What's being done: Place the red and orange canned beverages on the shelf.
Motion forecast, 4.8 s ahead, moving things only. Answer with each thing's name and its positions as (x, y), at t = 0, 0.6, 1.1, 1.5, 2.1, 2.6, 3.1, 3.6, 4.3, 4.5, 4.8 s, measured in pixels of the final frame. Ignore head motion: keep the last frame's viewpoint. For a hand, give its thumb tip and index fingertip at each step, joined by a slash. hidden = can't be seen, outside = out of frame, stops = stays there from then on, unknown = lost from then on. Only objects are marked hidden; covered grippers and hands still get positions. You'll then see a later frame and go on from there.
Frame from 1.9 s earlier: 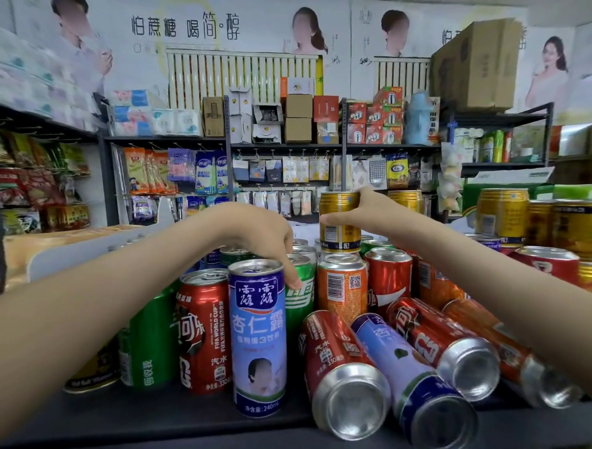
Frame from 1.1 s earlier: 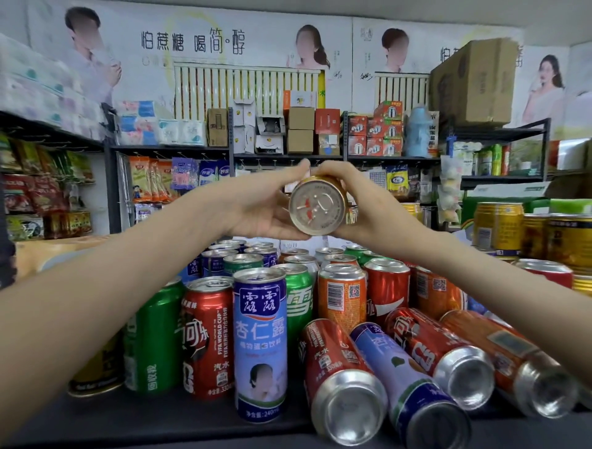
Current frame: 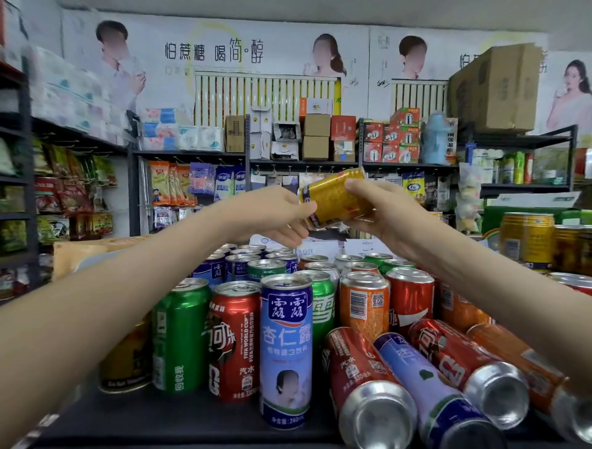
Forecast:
gold Red Bull can: (335, 197) (320, 236) (319, 239) (320, 239) (329, 258) stops
orange and white can: (364, 304) (364, 304) (364, 304) (364, 304) (368, 302) (399, 220) (387, 240) (369, 303) (366, 311) stops
red Coca-Cola can: (410, 297) (410, 297) (410, 297) (410, 297) (410, 297) (410, 297) (410, 297) (408, 303) (414, 258) (418, 231) (416, 212)
left hand: (316, 204)/(308, 219) (302, 253)/(300, 231) (317, 247)/(307, 215) (317, 230)/(312, 216) (353, 258)/(345, 252) (399, 249)/(359, 203) (393, 218)/(376, 175) (383, 291)/(369, 264) (380, 304)/(376, 270) (392, 293)/(376, 266) (386, 194)/(377, 218)
right hand: (342, 185)/(339, 192) (307, 221)/(327, 205) (310, 226)/(322, 212) (342, 257)/(351, 240) (347, 287)/(364, 271) (408, 190)/(398, 194) (419, 215)/(411, 219) (382, 289)/(415, 279) (397, 237)/(412, 234) (411, 205)/(423, 206) (432, 189)/(430, 198)

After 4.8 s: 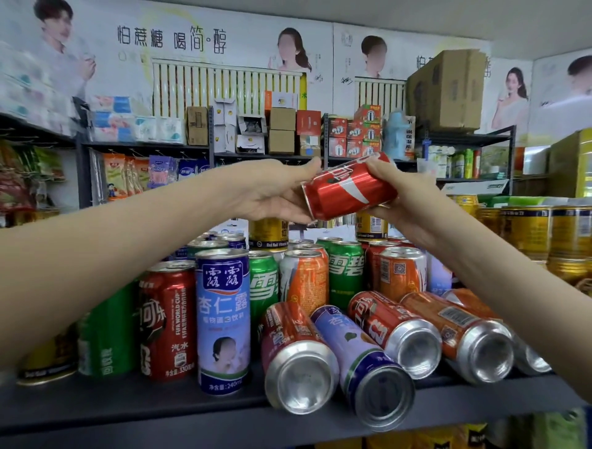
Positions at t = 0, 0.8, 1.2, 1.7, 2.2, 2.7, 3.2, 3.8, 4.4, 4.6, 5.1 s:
red Coca-Cola can: (350, 188) (342, 244) (353, 250) (346, 272) (349, 274) (351, 267) stops
red Coca-Cola can: (296, 355) (296, 355) (296, 355) (296, 355) (296, 355) (296, 355) (290, 364) (290, 350) (296, 326) (275, 327) (284, 311)
blue almond drink can: (359, 362) (359, 362) (359, 362) (359, 362) (359, 362) (359, 362) (359, 362) (359, 362) (359, 362) (359, 362) (341, 340)
left hand: (322, 171)/(318, 196) (351, 204)/(341, 209) (359, 199)/(340, 195) (316, 278)/(312, 254) (324, 296)/(321, 261) (326, 417)/(308, 325) (319, 400)/(268, 337) (314, 422)/(235, 355) (309, 387)/(259, 308) (301, 365)/(244, 294) (299, 362)/(263, 302)
right hand: (364, 166)/(364, 175) (327, 234)/(334, 169) (335, 238)/(351, 206) (324, 270)/(354, 259) (329, 264)/(336, 225) (328, 355)/(326, 304) (335, 390)/(342, 344) (344, 328)/(364, 273) (278, 305)/(302, 241) (249, 309)/(274, 247) (290, 358)/(322, 282)

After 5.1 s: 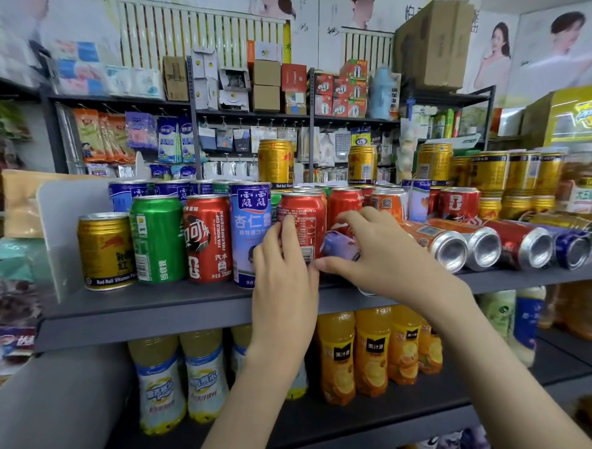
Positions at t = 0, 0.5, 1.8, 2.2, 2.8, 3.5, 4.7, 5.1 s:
red Coca-Cola can: (302, 227) (309, 238) stops
blue almond drink can: (344, 248) (345, 254) (349, 230) (352, 223) (342, 215) (344, 230) stops
red Coca-Cola can: (381, 241) (381, 241) (381, 241) (387, 244) (414, 227) (404, 220) (372, 231) (372, 231)
left hand: (313, 265)/(286, 220) (334, 267)/(335, 263) (379, 243)/(332, 212) (379, 243)/(330, 210) (367, 259)/(333, 237) (434, 235)/(397, 210) (399, 191)/(379, 155) (401, 189)/(376, 171)
right hand: (310, 255)/(330, 206) (351, 281)/(357, 253) (370, 281)/(397, 231) (375, 260)/(401, 230) (404, 237)/(434, 208) (435, 211)/(424, 191) (402, 176)/(396, 158) (378, 198)/(390, 192)

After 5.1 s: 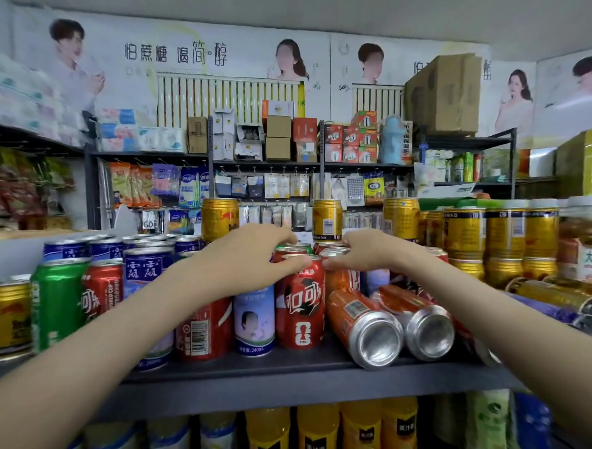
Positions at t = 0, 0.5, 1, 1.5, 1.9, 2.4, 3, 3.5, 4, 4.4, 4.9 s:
orange and white can: (340, 271) (341, 244) (354, 185) (334, 220) (337, 253) (337, 270) (336, 270) stops
blue almond drink can: (376, 280) (376, 280) (376, 280) (376, 280) (376, 280) (379, 261) (377, 204) (378, 177) (361, 214) (367, 261) (368, 270)
left hand: (315, 258)/(304, 234) (316, 243)/(303, 230) (355, 204)/(334, 182) (343, 198)/(329, 198) (350, 232)/(333, 233) (351, 263)/(331, 256) (349, 259)/(329, 251) (341, 178)/(342, 188) (366, 190)/(360, 184) (381, 240)/(368, 231) (384, 249)/(371, 233)
right hand: (318, 261)/(342, 251) (326, 230)/(346, 230) (377, 167)/(366, 180) (371, 212)/(370, 208) (383, 241)/(370, 224) (357, 247)/(380, 238) (377, 173)/(380, 179) (402, 163)/(395, 167) (384, 238)/(374, 215) (396, 248)/(383, 231) (391, 257)/(377, 243)

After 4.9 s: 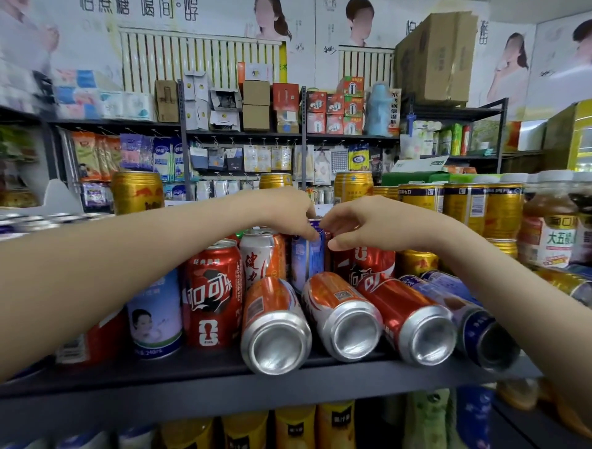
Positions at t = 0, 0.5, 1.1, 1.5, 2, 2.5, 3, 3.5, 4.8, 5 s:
blue almond drink can: (308, 256) (309, 234) stops
orange and white can: (275, 324) (275, 324) (281, 320) (273, 335) (267, 330) (259, 300) (264, 289) (279, 291) (277, 292) (270, 288)
orange and white can: (340, 315) (340, 315) (340, 315) (340, 315) (340, 315) (340, 315) (340, 315) (341, 312) (322, 294) (319, 295)
left hand: (325, 232)/(317, 213) (303, 254)/(314, 222) (306, 384)/(294, 302) (304, 365)/(263, 317) (269, 391)/(202, 351) (284, 342)/(212, 261) (292, 333)/(251, 253) (289, 332)/(255, 246) (289, 320)/(264, 242) (296, 318)/(268, 241)
right hand: (325, 243)/(316, 226) (305, 346)/(329, 273) (330, 396)/(352, 331) (326, 398)/(336, 339) (294, 343)/(315, 306) (220, 323)/(247, 278) (278, 314)/(280, 241) (299, 302)/(322, 285) (306, 297)/(332, 242) (316, 304)/(331, 230)

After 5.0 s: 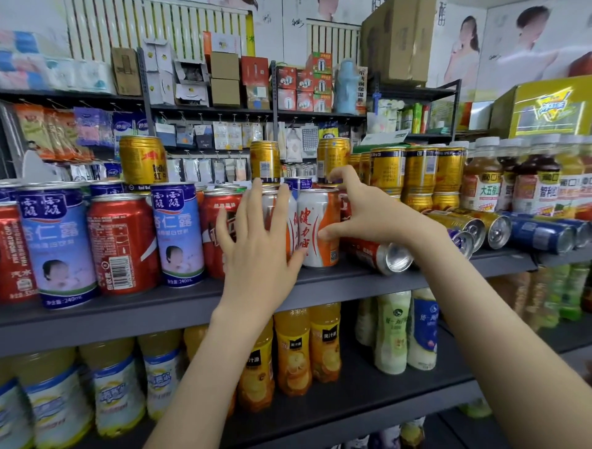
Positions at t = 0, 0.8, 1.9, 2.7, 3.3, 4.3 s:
red Coca-Cola can: (380, 253) (386, 245) (389, 221) (372, 220) (366, 232) (366, 232)
red Coca-Cola can: (354, 204) (354, 204) hidden hidden (351, 190) (374, 104)
left hand: (300, 247)/(278, 186) (375, 258)/(367, 236) (421, 221)/(370, 205) (401, 251)/(360, 202) (350, 172)/(345, 162) (367, 139)/(349, 115)
right hand: (316, 234)/(324, 180) (380, 270)/(392, 225) (413, 264)/(413, 232) (411, 231)/(396, 211) (342, 183)/(358, 195) (398, 81)/(392, 87)

